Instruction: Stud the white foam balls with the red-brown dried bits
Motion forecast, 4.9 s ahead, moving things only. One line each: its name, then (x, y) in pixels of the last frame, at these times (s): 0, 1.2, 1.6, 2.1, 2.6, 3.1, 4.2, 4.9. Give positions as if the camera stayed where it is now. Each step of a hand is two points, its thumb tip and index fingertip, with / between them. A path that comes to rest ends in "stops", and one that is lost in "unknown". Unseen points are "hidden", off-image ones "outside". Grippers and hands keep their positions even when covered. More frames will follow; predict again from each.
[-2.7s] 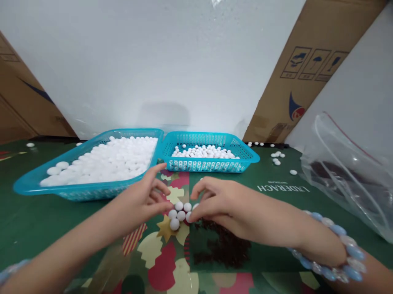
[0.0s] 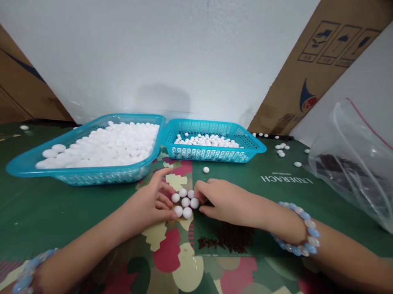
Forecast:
left hand: (181, 212)/(173, 171) (181, 212)/(178, 177) (179, 211)/(179, 182) (178, 198)/(178, 180) (179, 196)/(179, 185) (180, 204)/(181, 202) (174, 219)/(179, 204) (178, 217)/(182, 201)
right hand: (204, 206)/(200, 202) (189, 216)/(193, 209) (189, 214)/(192, 209) (191, 214)/(192, 207) (191, 212)/(192, 206) (203, 209)/(202, 205) (190, 215)/(191, 210) (191, 219)/(194, 213)

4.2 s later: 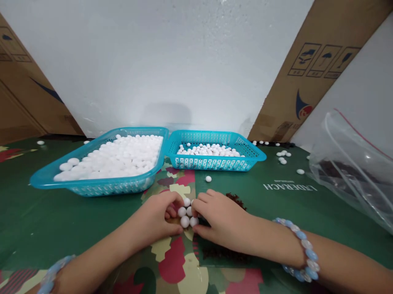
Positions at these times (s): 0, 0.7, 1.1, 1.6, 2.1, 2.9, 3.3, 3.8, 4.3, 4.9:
white foam ball: (208, 179) (208, 179) (208, 179) (208, 179) (208, 179) (213, 167) (215, 161) (255, 146) (152, 217) hidden
left hand: (179, 228)/(184, 213) (183, 226)/(187, 210) (184, 225)/(185, 210) (182, 219)/(182, 208) (170, 192)/(175, 197) (167, 186)/(171, 186) (180, 171)/(175, 165) (263, 141)/(249, 132) (157, 216)/(150, 221) (174, 230)/(173, 211)
right hand: (195, 224)/(196, 219) (196, 228)/(199, 222) (197, 226)/(201, 222) (212, 208)/(211, 208) (213, 197)/(209, 197) (214, 182)/(204, 184) (214, 167)/(208, 162) (245, 150)/(250, 139) (212, 208)/(210, 195) (205, 228)/(187, 197)

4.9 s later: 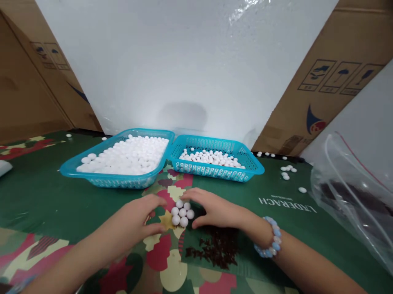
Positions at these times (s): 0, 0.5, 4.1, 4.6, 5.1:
white foam ball: hidden hidden hidden (180, 209) (204, 182)
left hand: (165, 226)/(167, 210) (176, 229)/(176, 188) unknown
right hand: (193, 229)/(182, 200) (173, 245)/(170, 200) (217, 185)/(211, 189) (219, 201)/(217, 207) (219, 172)/(216, 177)

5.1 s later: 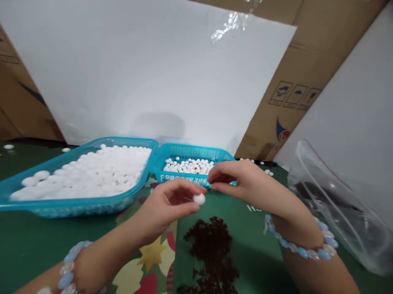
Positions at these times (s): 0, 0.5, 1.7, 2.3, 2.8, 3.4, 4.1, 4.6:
white foam ball: (199, 199) (196, 171) (203, 185) (202, 188) (195, 184) (165, 220) (166, 217) (166, 217)
red-brown dried bit: (209, 186) (216, 181) (211, 187) (208, 191) hidden hidden hidden hidden
left hand: (200, 206)/(199, 199) (198, 172)/(203, 161) (206, 189)/(205, 186) (203, 190)/(200, 192) (194, 191)/(196, 189) (166, 224)/(167, 220) (132, 237)/(143, 224) (100, 185)/(97, 184)
right hand: (212, 185)/(210, 191) (217, 187)/(219, 180) (209, 185)/(229, 185) (214, 190)/(218, 204) (201, 184)/(203, 185) (208, 226)/(199, 224) (209, 218)/(205, 226) (207, 212)/(203, 226)

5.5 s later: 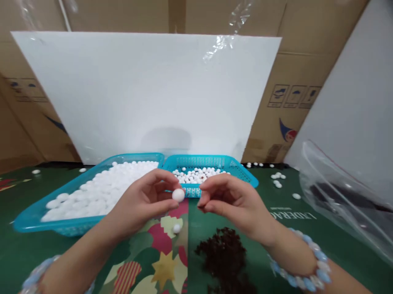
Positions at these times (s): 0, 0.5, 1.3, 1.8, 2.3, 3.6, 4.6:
white foam ball: (178, 195) (188, 206) (192, 212) (167, 206) (102, 184) hidden (162, 217)
white foam ball: hidden hidden hidden hidden hidden (113, 169) (185, 216)
left hand: (179, 199)/(176, 188) (188, 210)/(190, 204) (194, 218)/(189, 218) (168, 207)/(161, 197) (119, 189)/(113, 188) (116, 170)/(113, 173) (188, 217)/(183, 211)
right hand: (204, 205)/(202, 191) (201, 208)/(206, 201) (203, 205)/(209, 223) (193, 210)/(197, 203) (219, 241)/(212, 242) (208, 213)/(206, 224) (198, 227)/(210, 204)

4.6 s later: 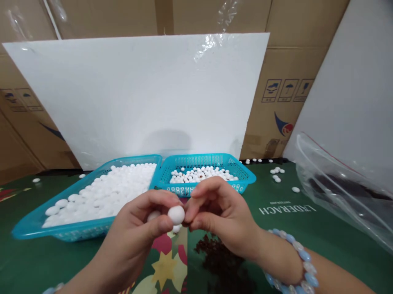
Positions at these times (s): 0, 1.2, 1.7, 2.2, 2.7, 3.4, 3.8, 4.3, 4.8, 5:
white foam ball: (176, 229) (176, 229) (176, 229) (176, 229) (176, 229) (176, 229) (176, 229) (182, 219) (149, 192) (132, 178)
white foam ball: (154, 217) (156, 228) (151, 235) hidden hidden hidden hidden hidden hidden hidden
white foam ball: (176, 215) (180, 216) (179, 222) (181, 232) hidden hidden hidden hidden hidden hidden
red-brown dried bit: (189, 226) (189, 220) (188, 223) (187, 236) hidden hidden hidden hidden hidden hidden
left hand: (180, 216)/(174, 210) (183, 217)/(180, 214) (178, 225)/(185, 223) (178, 236)/(184, 230) unknown
right hand: (188, 224)/(198, 201) (193, 213)/(212, 223) (187, 217)/(204, 220) (186, 229)/(200, 240) (183, 229)/(194, 249) (212, 234)/(202, 231) (213, 225)/(211, 236) (213, 197)/(212, 204) (193, 189)/(191, 190) (199, 187)/(196, 194)

